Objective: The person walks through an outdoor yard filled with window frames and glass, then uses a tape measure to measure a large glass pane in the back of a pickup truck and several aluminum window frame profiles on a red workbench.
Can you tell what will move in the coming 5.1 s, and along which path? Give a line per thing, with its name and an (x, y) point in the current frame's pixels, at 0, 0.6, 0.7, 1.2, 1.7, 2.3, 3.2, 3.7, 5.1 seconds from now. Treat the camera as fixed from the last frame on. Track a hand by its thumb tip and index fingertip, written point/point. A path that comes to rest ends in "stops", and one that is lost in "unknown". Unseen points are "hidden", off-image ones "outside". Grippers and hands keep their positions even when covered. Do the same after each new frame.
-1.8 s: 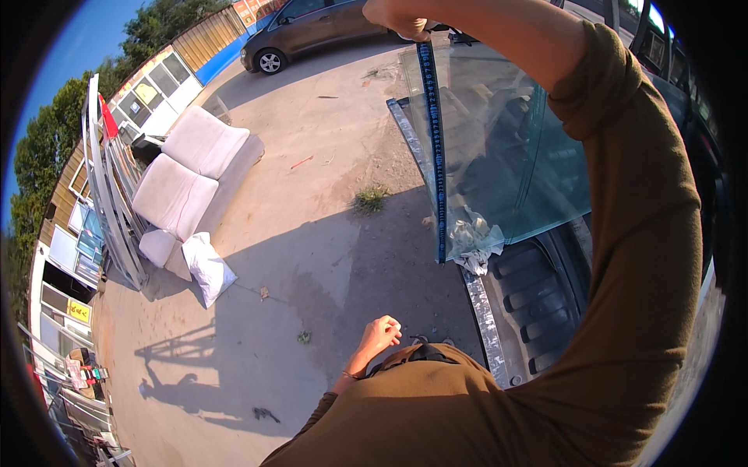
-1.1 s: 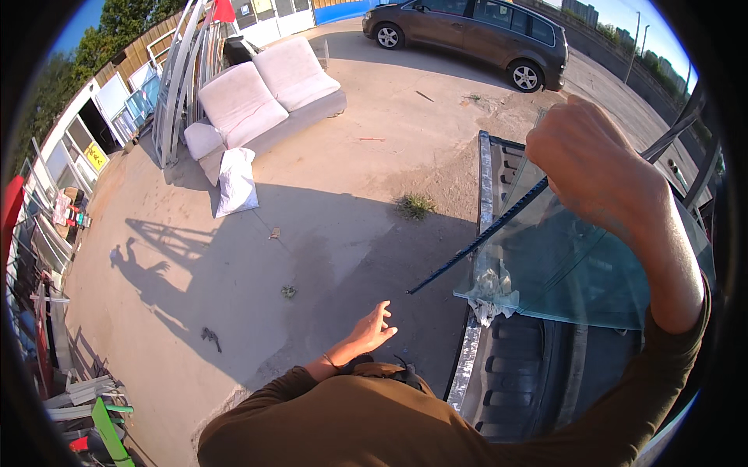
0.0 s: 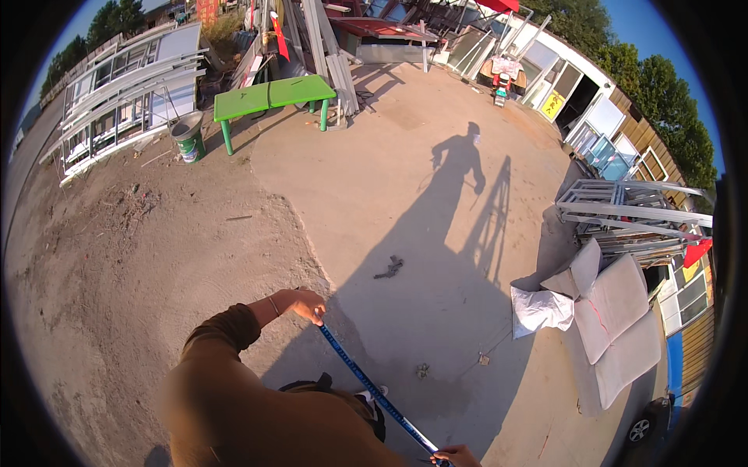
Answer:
blue tape measure: (442, 461) (476, 366) (476, 351) (458, 292) (491, 235) (485, 182) (478, 122) (452, 96) (428, 80)
left hand: (324, 327)/(314, 320) (353, 307)/(341, 304) (363, 309)/(349, 307) (415, 278)/(408, 281) (452, 210)/(450, 212) (478, 177)/(477, 183) (475, 115)/(476, 124) (447, 92)/(451, 98) (396, 100)/(397, 103)
right hand: (435, 456)/(432, 459) (471, 368)/(462, 360) (473, 349)/(461, 345) (459, 286)/(449, 285) (490, 227)/(483, 226) (485, 174)/(478, 174) (478, 117)/(474, 119) (468, 98)/(468, 101) (437, 82)/(437, 83)

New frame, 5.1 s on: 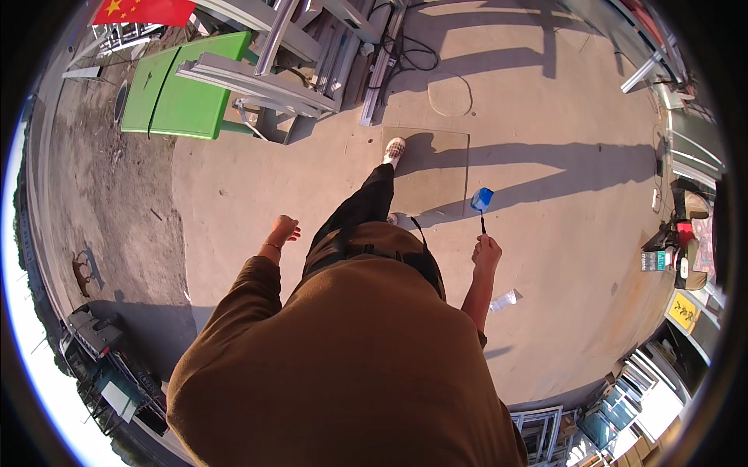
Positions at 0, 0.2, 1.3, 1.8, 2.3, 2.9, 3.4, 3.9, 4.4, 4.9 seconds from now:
blue tape measure: (482, 200) (485, 173) (569, 21) outside hidden hidden hidden hidden hidden hidden
left hand: (297, 220)/(299, 225) (329, 184)/(329, 189) (420, 50)/(424, 54) outside outside outside outside outside outside outside
right hand: (483, 235)/(477, 241) (495, 206)/(490, 211) (571, 43)/(569, 45) outside unknown

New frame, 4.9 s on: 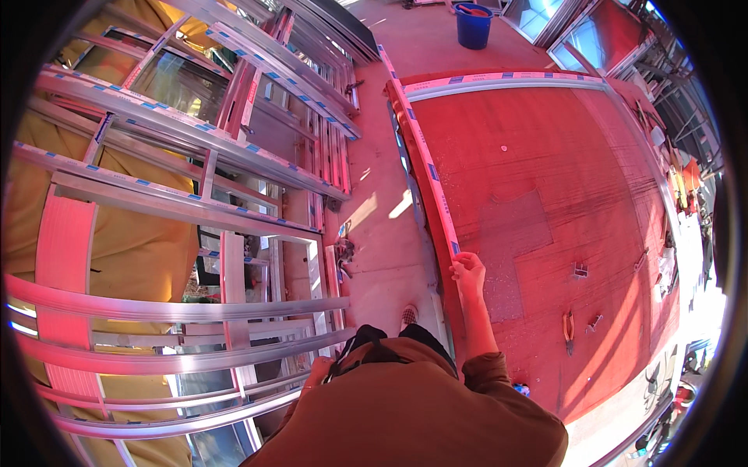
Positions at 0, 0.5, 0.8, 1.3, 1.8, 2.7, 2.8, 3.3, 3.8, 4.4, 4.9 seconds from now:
blue tape measure: (521, 390) (521, 390) (521, 390) (521, 390) (521, 390) (521, 390) (521, 390) (517, 397) (527, 386) (450, 134) (416, 93)
left hand: (334, 358)/(332, 362) (330, 306)/(329, 309) (324, 240)/(326, 242) (323, 210)/(323, 214) (329, 174)/(327, 178) (366, 149)/(364, 151) (364, 154)/(362, 156) (361, 160)/(358, 163) (383, 180)/(382, 181) (445, 138)/(453, 145) (408, 108)/(422, 107)
right hand: (457, 260)/(455, 260) (428, 205)/(426, 214) (426, 182)/(427, 179) (421, 116)/(420, 120) (435, 121)/(434, 123) (492, 357)/(491, 367) (494, 369)/(493, 380) (509, 393)/(512, 409) (528, 381)/(526, 390) (456, 152)/(460, 154) (419, 109)/(431, 119)

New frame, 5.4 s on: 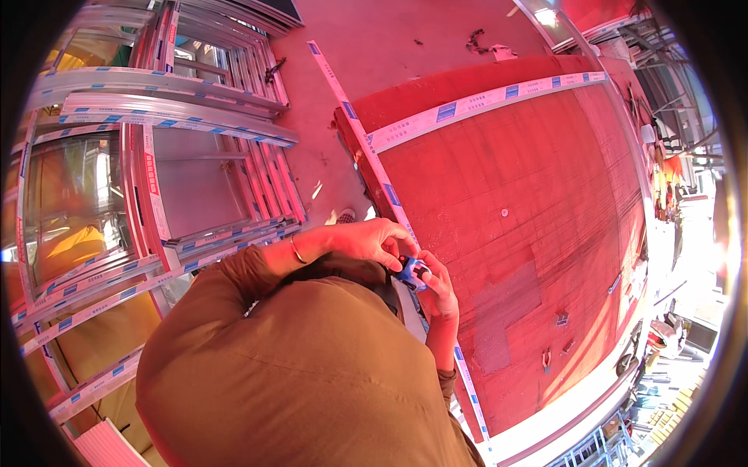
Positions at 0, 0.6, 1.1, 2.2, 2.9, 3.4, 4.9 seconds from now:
blue tape measure: (413, 272) (392, 228) (396, 198) (409, 190) (408, 188) (364, 159) (244, 121)
left hand: (400, 269)/(412, 257) (403, 216)/(389, 208) (335, 62)/(327, 69) (336, 102)/(341, 109) (340, 110)/(345, 116) (357, 120)/(357, 135) (221, 172)/(226, 176)
right hand: (428, 274)/(412, 255) (394, 233)/(400, 210) (417, 225)/(414, 225) (411, 178)/(409, 183) (410, 174)/(409, 179) (367, 150)/(362, 154) (249, 120)/(246, 124)

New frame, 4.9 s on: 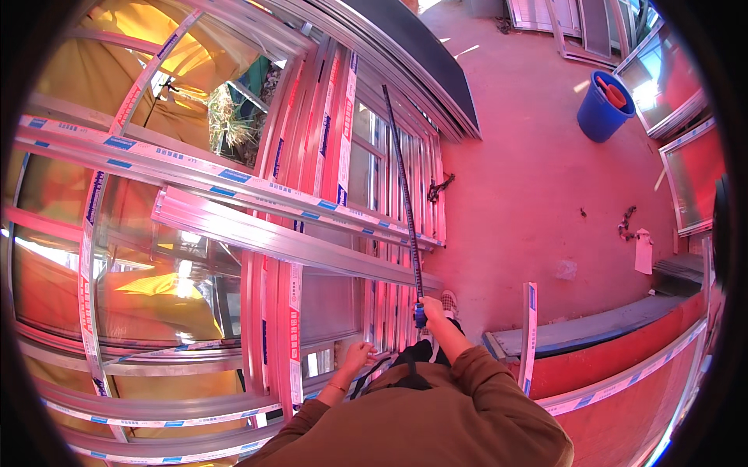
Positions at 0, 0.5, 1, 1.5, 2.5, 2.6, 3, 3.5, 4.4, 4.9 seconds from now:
blue tape measure: (420, 314) (408, 310) (397, 312) (389, 312) (390, 314) (390, 316) (393, 317) (419, 327) (486, 336) (511, 352)
left hand: (371, 343)/(374, 346) (371, 350)/(375, 353) (362, 352)/(365, 355) (362, 356)/(365, 359) (365, 355)/(369, 358) (365, 356)/(370, 358) (368, 355)/(372, 358) (380, 347)/(383, 350) (439, 305)/(440, 309) (503, 238)/(514, 248)
right hand: (419, 297)/(414, 300) (409, 294)/(405, 297) (401, 296)/(396, 300) (392, 297)/(387, 300) (392, 298)/(389, 301) (393, 299)/(389, 302) (395, 300)/(390, 303) (419, 309)/(414, 313) (490, 315)/(482, 321) (518, 328)/(508, 335)

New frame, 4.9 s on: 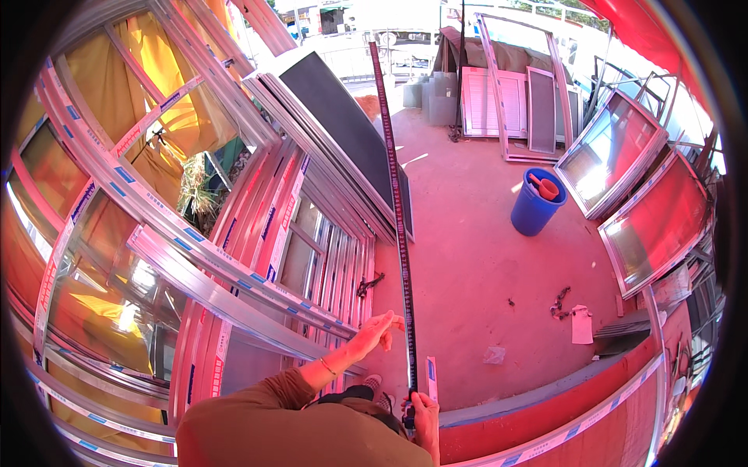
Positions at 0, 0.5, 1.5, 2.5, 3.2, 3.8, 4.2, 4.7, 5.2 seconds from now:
blue tape measure: (410, 414) (412, 408) (418, 426) (427, 465) outside outside outside outside outside
left hand: (389, 312)/(404, 323) (422, 298)/(427, 314) (477, 321)/(477, 335) (474, 426)/(472, 432) (543, 391)/(544, 394) (562, 396)/(569, 391) (575, 370)/(582, 362) (560, 365)/(564, 365) (496, 451)/(501, 453)
right hand: (415, 393)/(406, 399) (417, 390)/(409, 390) (428, 415)/(418, 414) (428, 459)/(418, 456) outside outside outside outside outside

